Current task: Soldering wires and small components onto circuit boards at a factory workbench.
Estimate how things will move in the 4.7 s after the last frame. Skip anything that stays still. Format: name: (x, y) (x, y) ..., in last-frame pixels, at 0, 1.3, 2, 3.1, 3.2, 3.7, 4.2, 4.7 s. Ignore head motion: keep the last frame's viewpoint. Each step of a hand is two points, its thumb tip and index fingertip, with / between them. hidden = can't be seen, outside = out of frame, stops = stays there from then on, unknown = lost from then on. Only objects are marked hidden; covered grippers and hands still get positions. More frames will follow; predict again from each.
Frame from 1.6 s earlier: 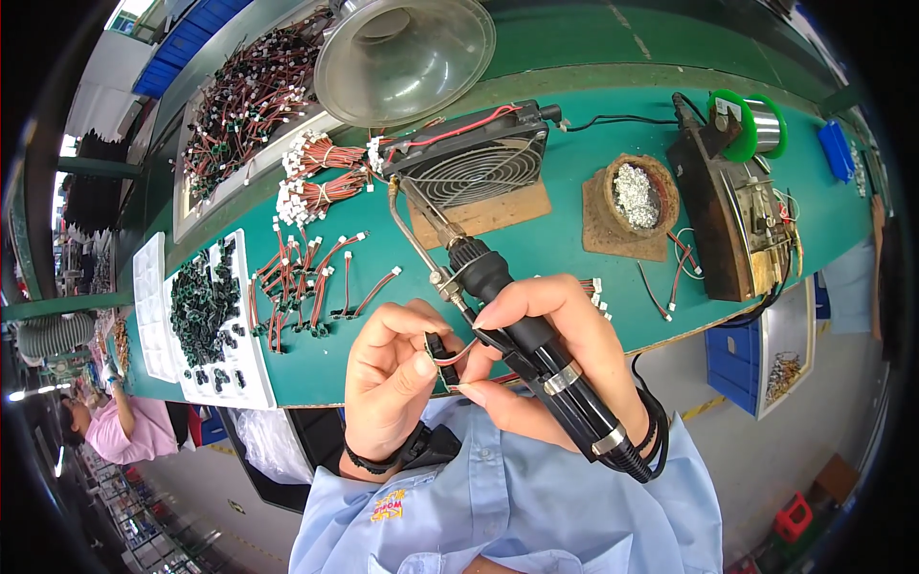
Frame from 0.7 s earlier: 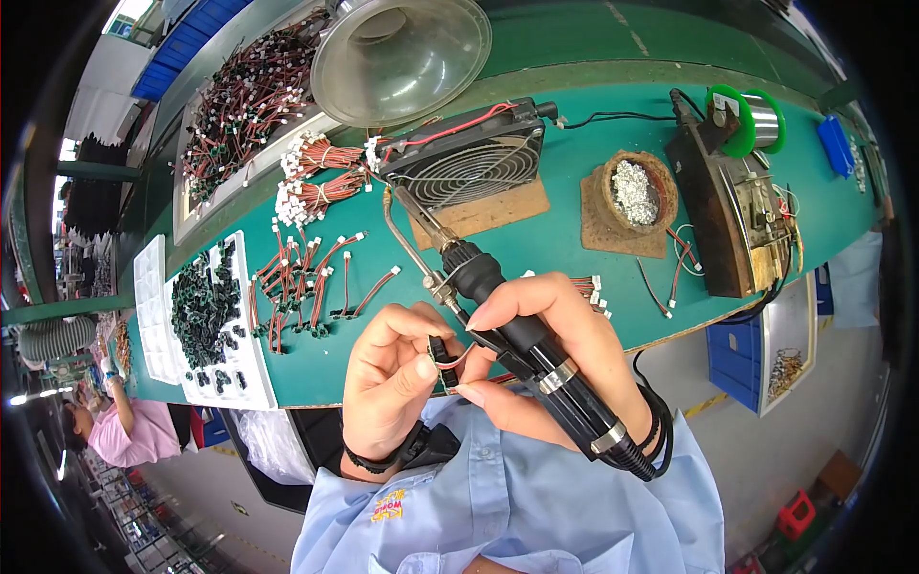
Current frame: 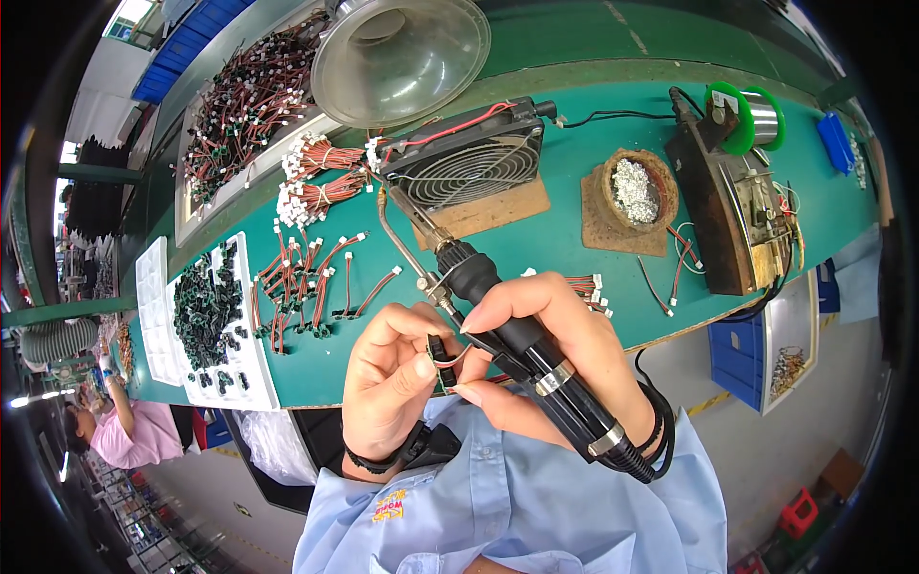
black soldering iron with solder feed tube: (495, 311) (501, 303) (624, 287) (556, 394) (557, 394) (558, 395) (560, 400) (665, 313)
small green circuit board with wire lead: (442, 364) (439, 353) (426, 335) (422, 309) stops
red and black wire with white plug: (500, 379) (492, 368) (498, 333) (460, 279) (461, 279) (463, 279) (465, 279) (491, 295)
left hand: (423, 363)/(430, 335) (426, 356)/(428, 329) (418, 334)/(423, 326) (422, 314)/(410, 307) (423, 316)/(411, 308) unknown
right hand: (478, 392)/(482, 320) (467, 385)/(485, 312) (530, 360)/(583, 301) (547, 434)/(561, 397) (547, 435)/(561, 395) (547, 435)/(561, 396) (549, 440)/(567, 403) (642, 329)/(676, 304)

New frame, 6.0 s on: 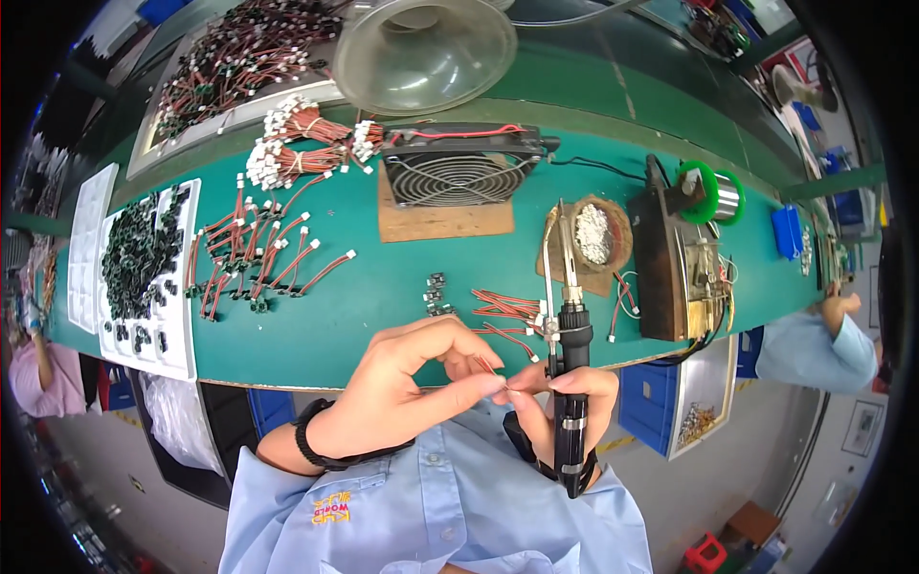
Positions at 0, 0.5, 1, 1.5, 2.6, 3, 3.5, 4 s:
black soldering iron with solder feed tube: (573, 344) (573, 346) (570, 342) (550, 338) (583, 329) (587, 334) (585, 342) (555, 334)
red and black wire with white plug: (511, 390) (502, 397) (510, 399) (502, 380) (538, 355) (558, 358) (537, 369) (511, 382)
small green circuit board with wire lead: hidden hidden hidden hidden hidden hidden (247, 296) (259, 345)
small green circuit board: hidden hidden hidden hidden (436, 323) (421, 323) (406, 334) (406, 334)
left hand: (480, 389)/(491, 362) (474, 389)/(474, 377) (483, 396)/(480, 388) (477, 385)/(475, 377) (426, 343)/(433, 312) (423, 348)/(430, 319) (270, 307)/(250, 308) (268, 354)/(247, 337)
right hand: (508, 402)/(553, 379) (497, 412)/(553, 392) (492, 411)/(553, 387) (490, 391)/(533, 363) (525, 360)/(567, 337) (536, 363)/(578, 343) (537, 367)/(582, 346) (499, 382)/(553, 352)

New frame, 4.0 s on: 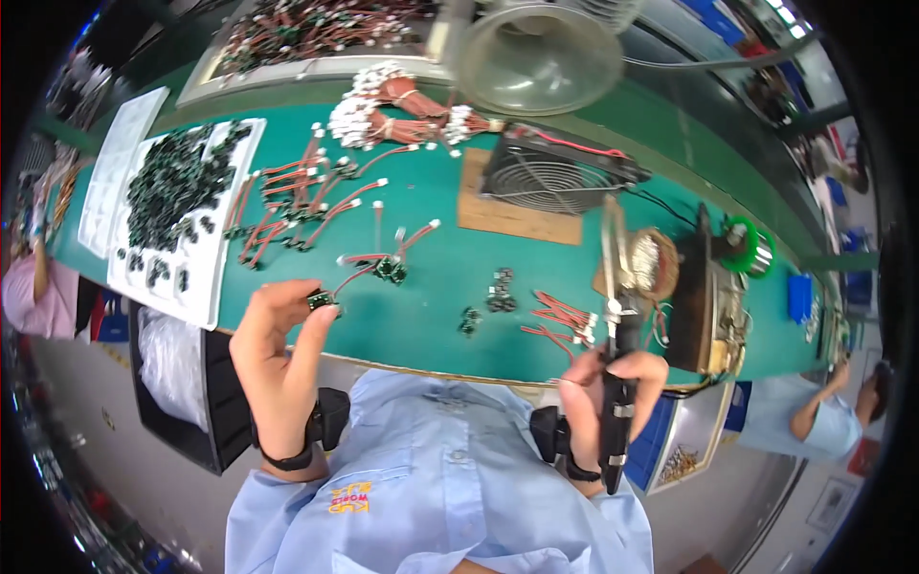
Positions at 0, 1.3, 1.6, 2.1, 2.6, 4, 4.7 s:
black soldering iron with solder feed tube: (622, 344) (612, 304) (612, 308) (606, 306) (608, 301) (603, 300) (595, 299)
red and black wire with white plug: (574, 382) (567, 357) (561, 362) (560, 369) (563, 366) (567, 361) (568, 360)
small green circuit board with wire lead: (323, 301) (529, 326) (528, 327) (524, 332) stops
left hand: (330, 312)/(311, 289) (508, 308)/(545, 301) (502, 307)/(547, 305) (498, 312)/(543, 302) (492, 315)/(539, 302) (496, 317)/(535, 299) (498, 323)/(534, 307)
right hand: (561, 381)/(618, 360) (532, 357)/(596, 337) (524, 362)/(592, 344) (517, 369)/(584, 346) (520, 365)/(586, 343) (528, 364)/(587, 341) (527, 365)/(592, 333)

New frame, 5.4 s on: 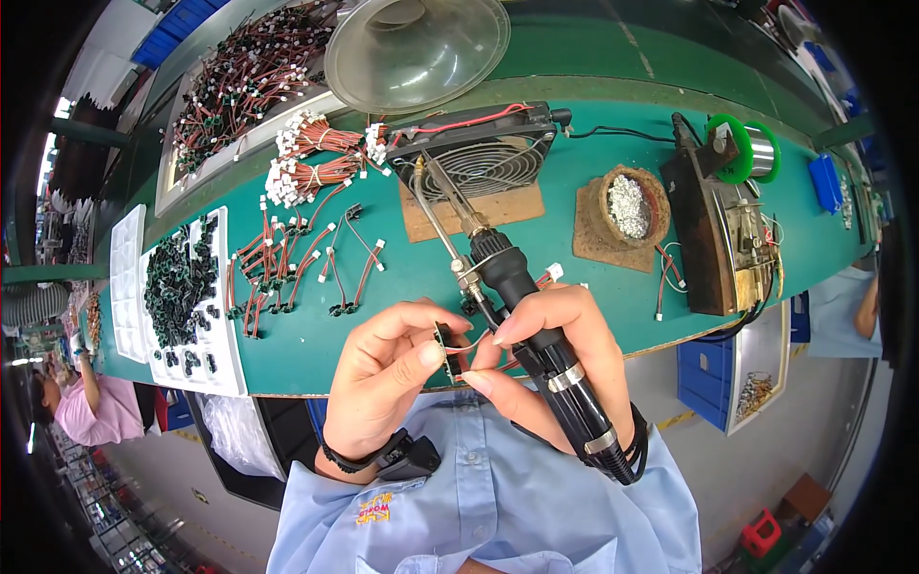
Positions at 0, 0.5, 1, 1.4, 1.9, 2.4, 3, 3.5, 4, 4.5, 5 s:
black soldering iron with solder feed tube: (517, 291) (515, 292) (518, 296) (520, 296) (537, 287) (639, 318) (527, 404) (530, 403) (533, 405) (536, 406) (540, 411)
red and black wire with white plug: (505, 366) (505, 368) (508, 370) (510, 370) (516, 364) (470, 316) (442, 287) (449, 286) (455, 287) (457, 289) (468, 290)
small green circuit board with wire lead: (447, 352) (449, 355) (449, 359) (449, 359) (452, 357) (405, 322) (404, 310) (409, 308) stops
left hand: (427, 354)/(452, 317) (434, 356)/(456, 323) (436, 359)/(454, 330) (436, 363)/(453, 331) (443, 356)/(456, 334) (399, 318)/(406, 305) (398, 310)/(388, 299) (408, 312)/(394, 298) (411, 314)/(397, 301) stops
right hand: (470, 386)/(506, 334) (471, 390)/(506, 335) (473, 386)/(507, 335) (476, 385)/(511, 332) (481, 383)/(525, 328) (554, 422)/(631, 359) (512, 447)/(529, 416) (517, 442)/(532, 416) unknown

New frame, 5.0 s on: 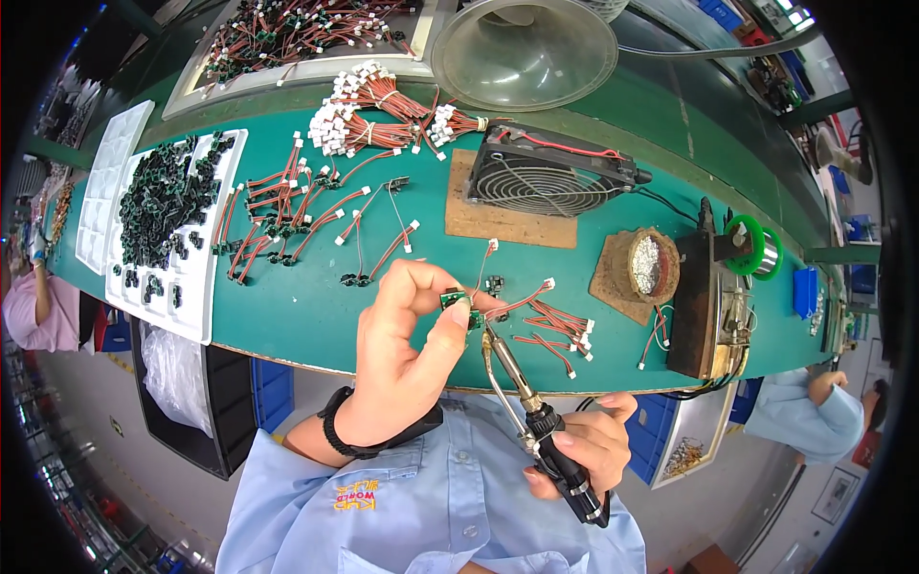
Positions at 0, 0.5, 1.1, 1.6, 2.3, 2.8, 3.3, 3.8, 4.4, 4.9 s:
black soldering iron with solder feed tube: (544, 428) (637, 363) (551, 431) (550, 429) (551, 435) (648, 377) (560, 445) (554, 441) (568, 438) (636, 374)
red and black wire with white plug: (523, 301) (536, 335) (524, 307) (523, 306) (524, 307) (539, 337) (534, 322) (532, 324) (533, 321) (509, 317)
small green circuit board with wire lead: (459, 307) (465, 320) (461, 314) (462, 315) (461, 317) (466, 320) (466, 321) (467, 323) (468, 320) (439, 313)
left hand: (457, 305)/(452, 295) (462, 310)/(465, 301) (462, 313)/(452, 301) (462, 316)/(451, 301) (461, 318)/(453, 301) (462, 307)/(464, 301) (469, 320)/(461, 310) (469, 321)/(462, 312) (469, 319)/(462, 309) (422, 306)/(428, 289)
right hand: (519, 465)/(550, 439) (619, 363)/(653, 343) (527, 466)/(555, 444) (527, 466)/(556, 440) (530, 474)/(558, 444) (634, 387)/(661, 369) (537, 493)/(573, 456) (530, 486)/(560, 454) (547, 477)/(586, 446) (614, 372)/(642, 358)

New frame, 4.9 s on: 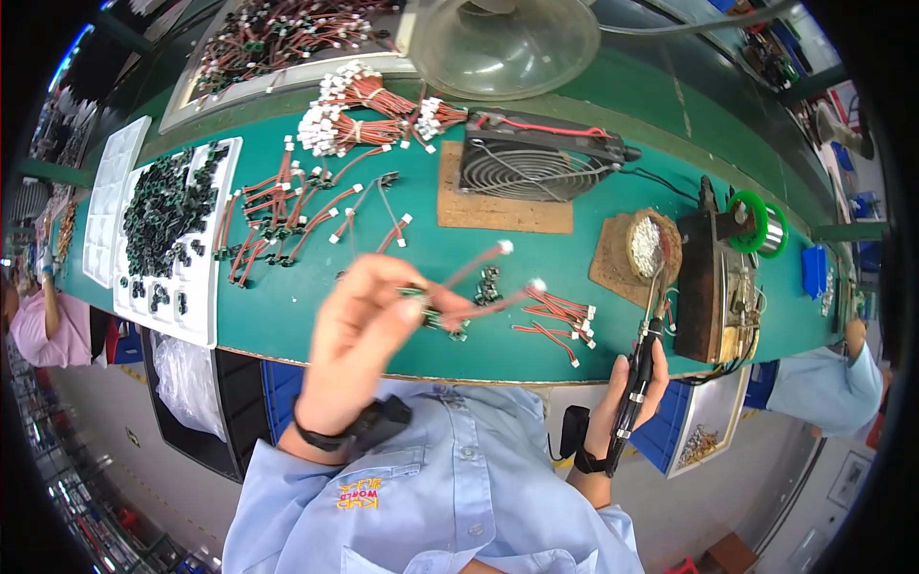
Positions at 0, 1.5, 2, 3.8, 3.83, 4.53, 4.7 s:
black soldering iron with solder feed tube: (642, 359) (607, 335) (578, 326) (569, 323) (570, 322) (592, 326) (620, 333)
small green circuit board: (457, 330) (500, 376) (491, 380) (491, 381) (492, 381) (498, 381) (500, 373)
red and black wire with white plug: hidden (559, 381) (521, 389) (526, 388) (527, 387) (544, 379) (557, 362)
left hand: (404, 300)/(409, 282) (494, 379)/(495, 350) (482, 369)/(498, 352) (481, 372)/(499, 354) (481, 372)/(499, 353) (493, 380)/(500, 357) (502, 369)/(493, 348)
right hand: (619, 358)/(647, 342) (549, 385)/(604, 348) (508, 393)/(565, 356) (511, 389)/(561, 350) (511, 389)/(561, 350) (520, 390)/(571, 348) (542, 383)/(599, 345)

